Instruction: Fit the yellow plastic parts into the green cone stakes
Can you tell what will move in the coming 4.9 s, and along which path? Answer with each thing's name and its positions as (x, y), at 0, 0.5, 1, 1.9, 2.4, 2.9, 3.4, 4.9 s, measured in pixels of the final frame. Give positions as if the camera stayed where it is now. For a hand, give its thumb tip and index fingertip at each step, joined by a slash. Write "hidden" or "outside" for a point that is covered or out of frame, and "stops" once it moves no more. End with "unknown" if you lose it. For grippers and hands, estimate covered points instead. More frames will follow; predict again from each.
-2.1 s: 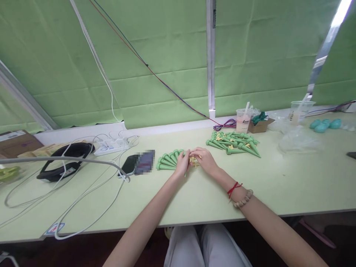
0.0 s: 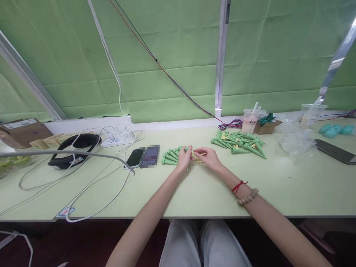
green cone stake: (186, 151) (187, 152) (191, 149) (189, 152) (191, 153) (187, 159) (186, 160) (186, 151)
right hand: (194, 153)/(193, 152) (197, 150)/(197, 150) (193, 153)/(196, 154) (192, 155)/(193, 158) (191, 156)/(189, 159) (190, 155)/(189, 159) (194, 151)/(185, 159) (191, 156)/(191, 156)

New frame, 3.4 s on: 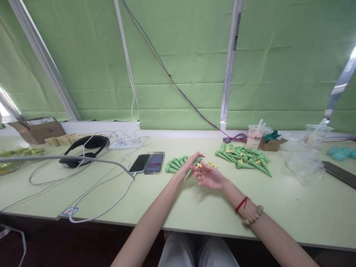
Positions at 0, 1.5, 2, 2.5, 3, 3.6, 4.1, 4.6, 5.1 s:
green cone stake: (192, 169) (192, 160) (194, 162) (196, 163) (199, 166) (197, 164) (196, 161) (199, 161) (196, 159)
left hand: (200, 151)/(205, 158) (200, 153)/(201, 159) (200, 153)/(202, 162) (200, 152)/(203, 162) (206, 159)/(206, 167) (199, 151)/(204, 160) (199, 151)/(202, 161) (202, 152)/(205, 161) (198, 150)/(201, 157)
right hand: (200, 161)/(191, 168) (197, 165)/(197, 166) (200, 167)/(200, 167) (199, 166)/(197, 170) (197, 173)/(197, 175) (199, 162)/(196, 167) (198, 164)/(197, 168) (199, 165)/(199, 167) (201, 157)/(199, 165)

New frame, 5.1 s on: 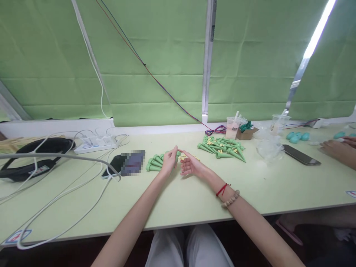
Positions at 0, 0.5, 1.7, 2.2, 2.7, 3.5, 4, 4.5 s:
right hand: (182, 153)/(180, 162) (180, 160)/(178, 162) (178, 159)/(174, 165) (177, 164)/(179, 168) (179, 158)/(175, 163) (179, 158)/(175, 162) (178, 158)/(178, 161) (181, 155)/(180, 158)

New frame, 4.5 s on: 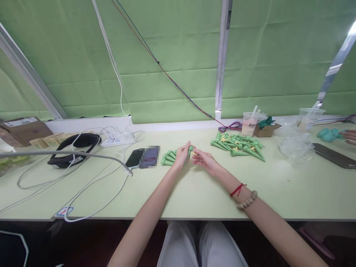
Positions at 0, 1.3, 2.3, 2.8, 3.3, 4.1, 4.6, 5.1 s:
right hand: (194, 150)/(193, 153) (194, 150)/(191, 157) (191, 157)/(192, 158) (192, 153)/(190, 155) (191, 154)/(195, 154) (191, 157)/(190, 160) (195, 150)/(191, 157) (192, 152)/(193, 153)

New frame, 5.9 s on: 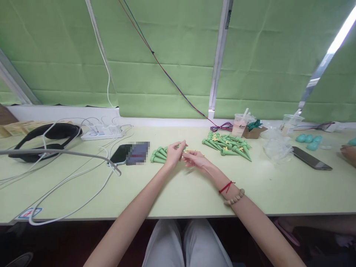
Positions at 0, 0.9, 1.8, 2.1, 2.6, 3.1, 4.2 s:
green cone stake: (180, 148) (179, 151) (177, 160) (180, 160) (186, 145) (182, 151) hidden
small yellow plastic part: (185, 153) (196, 153) hidden hidden hidden hidden hidden
left hand: (186, 141)/(187, 148) (184, 143)/(181, 143) (170, 148)/(166, 152) (172, 147)/(169, 153) (173, 141)/(176, 141) (183, 147)/(185, 146) (182, 146)/(184, 145)
right hand: (183, 154)/(184, 157) (194, 155)/(194, 153) (184, 153)/(184, 158) (179, 165)/(179, 162) (192, 149)/(190, 147) (188, 153)/(185, 152) (212, 146)/(219, 138)

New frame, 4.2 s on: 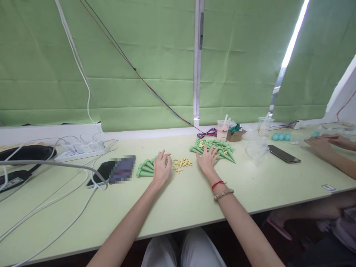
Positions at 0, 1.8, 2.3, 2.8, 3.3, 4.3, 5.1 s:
left hand: (169, 157)/(172, 156) (179, 156)/(181, 155) (171, 152)/(176, 157) (171, 151)/(171, 165) (172, 151)/(179, 157) (173, 152)/(172, 168) (172, 151)/(175, 161)

